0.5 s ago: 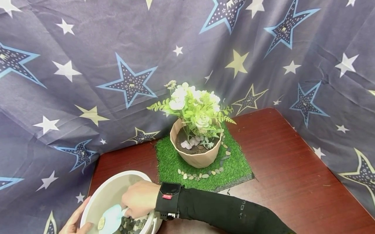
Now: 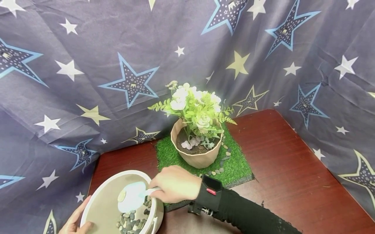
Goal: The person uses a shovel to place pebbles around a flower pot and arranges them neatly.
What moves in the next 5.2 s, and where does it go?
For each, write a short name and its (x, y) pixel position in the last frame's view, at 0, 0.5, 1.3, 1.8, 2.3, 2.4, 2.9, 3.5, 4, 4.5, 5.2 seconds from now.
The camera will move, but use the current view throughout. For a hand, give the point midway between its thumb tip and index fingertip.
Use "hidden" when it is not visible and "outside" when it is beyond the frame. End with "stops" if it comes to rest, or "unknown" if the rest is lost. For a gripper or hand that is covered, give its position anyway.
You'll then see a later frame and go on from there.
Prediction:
light blue shovel: (135, 196) (169, 178) (174, 182) (172, 181) (173, 178) (174, 178) (174, 176) (175, 174) (175, 173) (174, 174) (167, 163)
oval tan pebble: (122, 196) (157, 175) (166, 176) (166, 173) (170, 169) (172, 170) (174, 168) stops
right hand: (147, 194) (179, 180) (180, 188) (173, 189) (172, 187) (172, 188) (171, 186) (172, 184) (172, 184) (171, 185) (165, 177)

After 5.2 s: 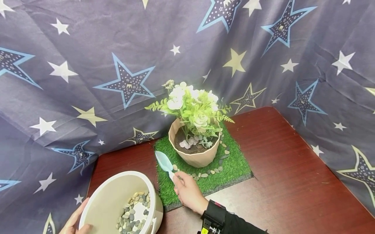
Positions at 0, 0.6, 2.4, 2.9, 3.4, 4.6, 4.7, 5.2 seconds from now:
light blue shovel: (165, 163) (107, 197) (139, 224) (124, 223) (119, 219) (145, 189) (148, 187) (166, 174)
bunch of dark gray pebbles: hidden hidden hidden (115, 228) (109, 223) (130, 189) (134, 187) (153, 171)
right hand: (164, 178) (123, 190) (133, 210) (127, 213) (129, 207) (155, 187) (158, 185) (175, 175)

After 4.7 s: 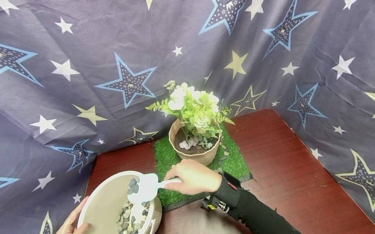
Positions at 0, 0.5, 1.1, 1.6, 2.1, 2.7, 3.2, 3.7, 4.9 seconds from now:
light blue shovel: (148, 187) (166, 175) (171, 171) (164, 177) (164, 175) (166, 171) (166, 169) (167, 167) (168, 164)
bunch of dark gray pebbles: (134, 187) (153, 171) (164, 166) (160, 171) (162, 168) (165, 165) (167, 163) (168, 162) (170, 161)
right hand: (158, 185) (175, 176) (176, 178) (167, 186) (165, 186) (164, 183) (163, 181) (164, 179) (165, 175)

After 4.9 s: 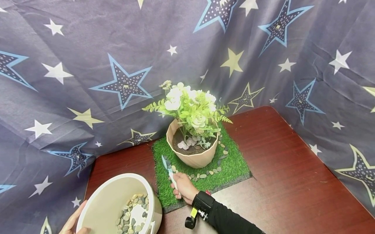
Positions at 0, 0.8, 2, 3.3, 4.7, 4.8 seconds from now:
light blue shovel: (167, 165) (166, 168) (159, 163) (163, 160) (112, 181) (113, 192)
right hand: (164, 176) (164, 179) (160, 174) (159, 169) (130, 184) (129, 189)

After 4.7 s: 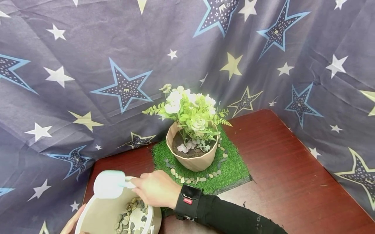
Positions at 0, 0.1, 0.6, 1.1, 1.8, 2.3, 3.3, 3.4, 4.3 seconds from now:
light blue shovel: (112, 184) (113, 194) hidden hidden (121, 229) (114, 227) (120, 210) (120, 208) (149, 161)
small tan pebble: hidden hidden hidden hidden hidden outside (105, 222) (105, 219) (137, 161)
right hand: (129, 187) (128, 191) (120, 203) (121, 207) (126, 219) (125, 215) (132, 202) (133, 200) (157, 167)

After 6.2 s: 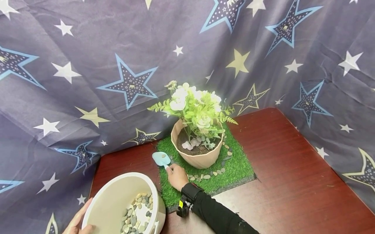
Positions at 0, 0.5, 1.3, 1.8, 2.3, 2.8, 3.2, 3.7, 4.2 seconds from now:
light blue shovel: (162, 160) (163, 157) (165, 158) (163, 154) (166, 155) (166, 158) (163, 155) (115, 166) (106, 201)
right hand: (161, 168) (160, 166) (160, 166) (158, 163) (160, 163) (159, 166) (156, 165) (130, 174) (123, 195)

